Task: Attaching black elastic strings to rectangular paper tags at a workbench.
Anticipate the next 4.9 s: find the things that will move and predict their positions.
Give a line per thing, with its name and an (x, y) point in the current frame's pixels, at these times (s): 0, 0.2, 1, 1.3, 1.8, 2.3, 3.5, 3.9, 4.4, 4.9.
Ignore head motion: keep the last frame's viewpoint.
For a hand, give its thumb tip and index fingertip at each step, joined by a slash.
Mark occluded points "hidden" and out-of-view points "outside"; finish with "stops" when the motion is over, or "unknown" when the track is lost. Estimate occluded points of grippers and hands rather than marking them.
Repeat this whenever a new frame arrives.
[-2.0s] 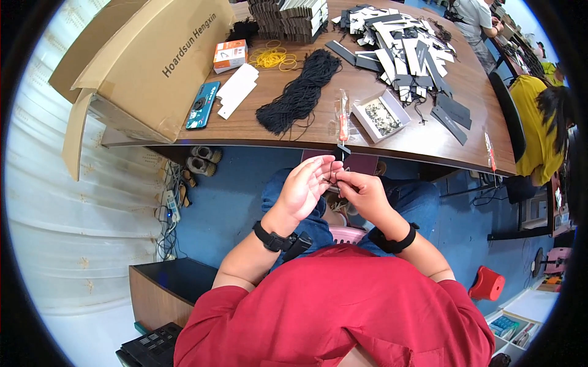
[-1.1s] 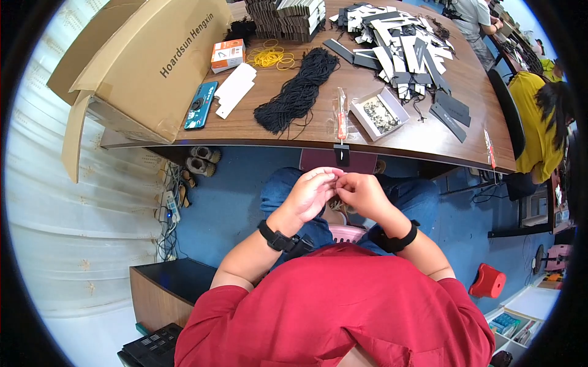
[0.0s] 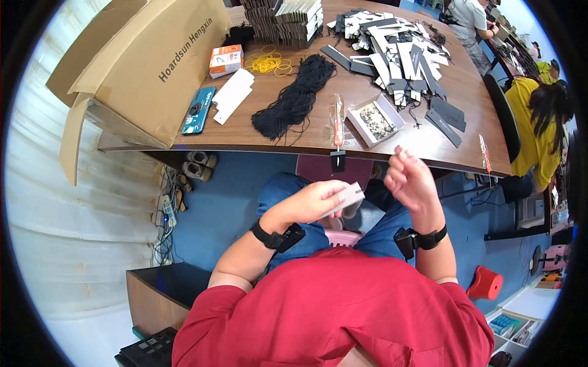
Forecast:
white rectangular paper tag: (343, 201) (356, 203) (407, 89) stops
white rectangular paper tag: hidden hidden (236, 103) (243, 115) (342, 185) (339, 163) stops
black elastic string: (375, 178) (368, 189) hidden hidden hidden hidden hidden hidden hidden hidden
left hand: (346, 198)/(354, 195) (349, 203)/(350, 196) (227, 124)/(218, 120) (223, 131)/(221, 130) (332, 170)/(332, 164) (300, 149)/(295, 142) (344, 184)/(352, 178) (336, 177)/(344, 176) (350, 190)/(356, 185) (342, 174)/(344, 173)
right hand: (402, 154)/(398, 149) (371, 186)/(371, 179) (416, 109)/(426, 91) (363, 181)/(363, 163) (342, 187)/(343, 185) (341, 198)/(350, 197) (353, 185)/(344, 201) (378, 135)/(380, 133) (383, 124)/(382, 127) (378, 133)/(378, 132)

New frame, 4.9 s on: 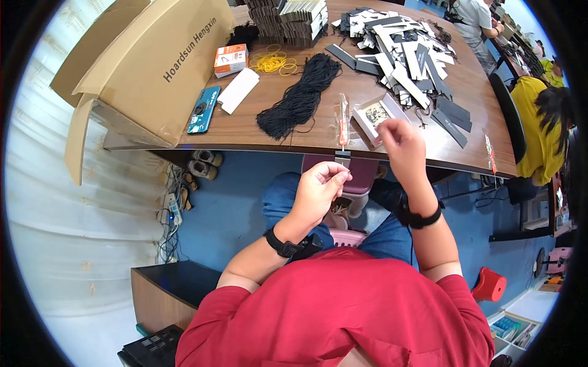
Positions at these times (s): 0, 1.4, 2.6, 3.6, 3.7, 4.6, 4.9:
black elastic string: (349, 176) (347, 174) (332, 167) (355, 174) (355, 174) (359, 171) (358, 169)
left hand: (346, 174)/(348, 173) (345, 178)/(346, 173) (290, 148)/(288, 149) (351, 178)/(350, 175) (352, 179)/(351, 177) (351, 178)/(353, 172) (346, 172)/(346, 178)
right hand: (382, 131)/(382, 131) (353, 176)/(354, 173) (385, 185)/(379, 183) (360, 175)/(359, 165) (362, 174)/(360, 164) (369, 171)/(369, 167) (368, 177)/(371, 174)

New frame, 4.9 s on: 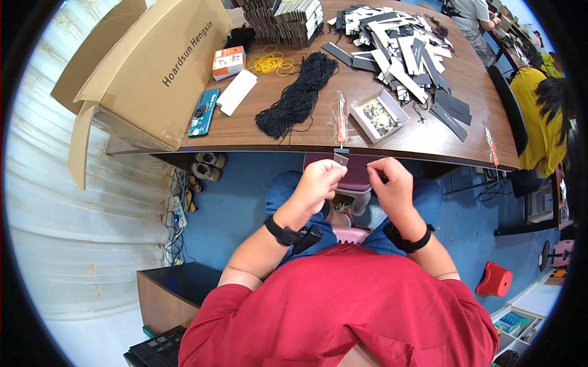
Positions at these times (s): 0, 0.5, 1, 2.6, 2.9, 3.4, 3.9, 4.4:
black elastic string: (356, 166) (351, 176) (349, 184) (352, 175) (351, 171) (356, 175) stops
left hand: (344, 169)/(344, 175) (350, 179)/(353, 176) (351, 187)/(352, 183) (345, 175)/(347, 175) (345, 174)/(349, 172) (350, 177)/(352, 172) (346, 174)/(348, 170) (351, 176)/(352, 175)
right hand: (367, 173)/(369, 170) (360, 177)/(361, 173) (359, 185)/(361, 182) (358, 178)/(359, 173) (358, 179)/(360, 173) (361, 181)/(364, 177) (367, 180)/(369, 178) (360, 181)/(363, 175)

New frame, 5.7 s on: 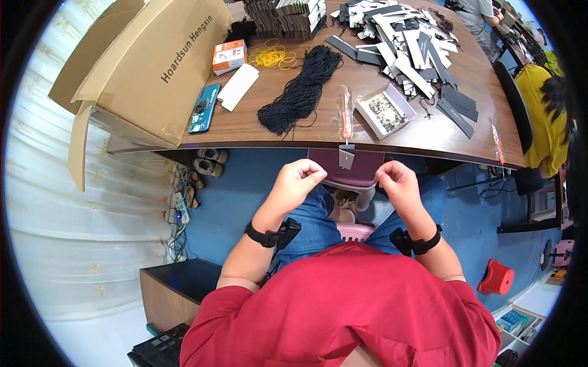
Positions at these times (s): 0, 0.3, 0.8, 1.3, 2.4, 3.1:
black elastic string: (350, 179) (345, 178) (347, 176) (347, 162) (348, 163) (342, 168)
left hand: (325, 175)/(324, 176) (343, 177)/(342, 181) (344, 176)/(345, 174) (338, 164)/(337, 162) (345, 168)/(347, 169) (340, 175)/(342, 176)
right hand: (376, 176)/(375, 175) (344, 186)/(344, 175) (349, 182)/(351, 176) (355, 165)/(356, 164) (355, 163)/(355, 155) (351, 168)/(353, 164)

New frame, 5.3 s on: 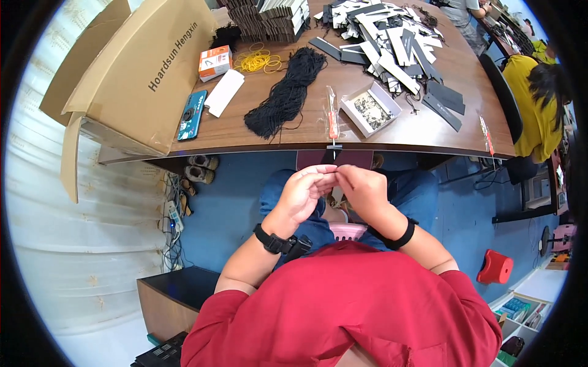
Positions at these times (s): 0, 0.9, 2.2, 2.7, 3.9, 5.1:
white rectangular paper tag: hidden (332, 199) (398, 78) stops
white rectangular paper tag: hidden (223, 93) (201, 102) (335, 177) (333, 156) (333, 156)
black elastic string: (334, 172) (366, 175) hidden hidden hidden hidden
black elastic string: hidden hidden hidden hidden (321, 187) (341, 181)
left hand: (323, 172)/(336, 167) (337, 192)/(340, 186) (198, 130)/(194, 130) (318, 162)/(318, 155) (316, 190)/(313, 186) (340, 178)/(342, 178)
right hand: (338, 175)/(340, 172) (393, 144)/(386, 149) (356, 178)/(354, 161) (339, 177)/(340, 177) (325, 193)/(323, 179) (377, 118)/(378, 117)

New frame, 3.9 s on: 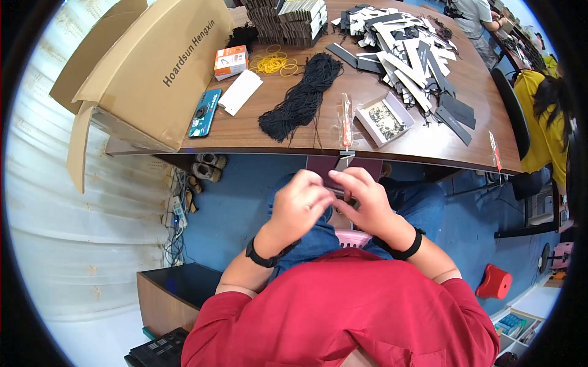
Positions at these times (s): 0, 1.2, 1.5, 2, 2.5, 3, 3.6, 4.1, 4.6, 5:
black elastic string: (333, 193) (353, 188) (356, 191) (352, 176) (354, 180) (351, 172) (350, 171) (350, 170) (354, 174) (336, 179)
left hand: (327, 195)/(325, 192) (352, 185)/(354, 185) (356, 188)/(359, 184) (351, 177)/(352, 174) (352, 183)/(353, 180) (349, 175)/(350, 173) (348, 175)/(349, 172) (347, 174)/(348, 171) (351, 178)/(353, 176) (335, 162)/(338, 164)
right hand: (336, 199)/(335, 186) (390, 128)/(392, 127) (389, 123)/(389, 124) (392, 124)/(393, 124) (388, 119)/(388, 122) (390, 120)/(392, 118) (388, 121)/(389, 119) (361, 168)/(357, 148) (358, 175)/(354, 151) (335, 207)/(328, 191)

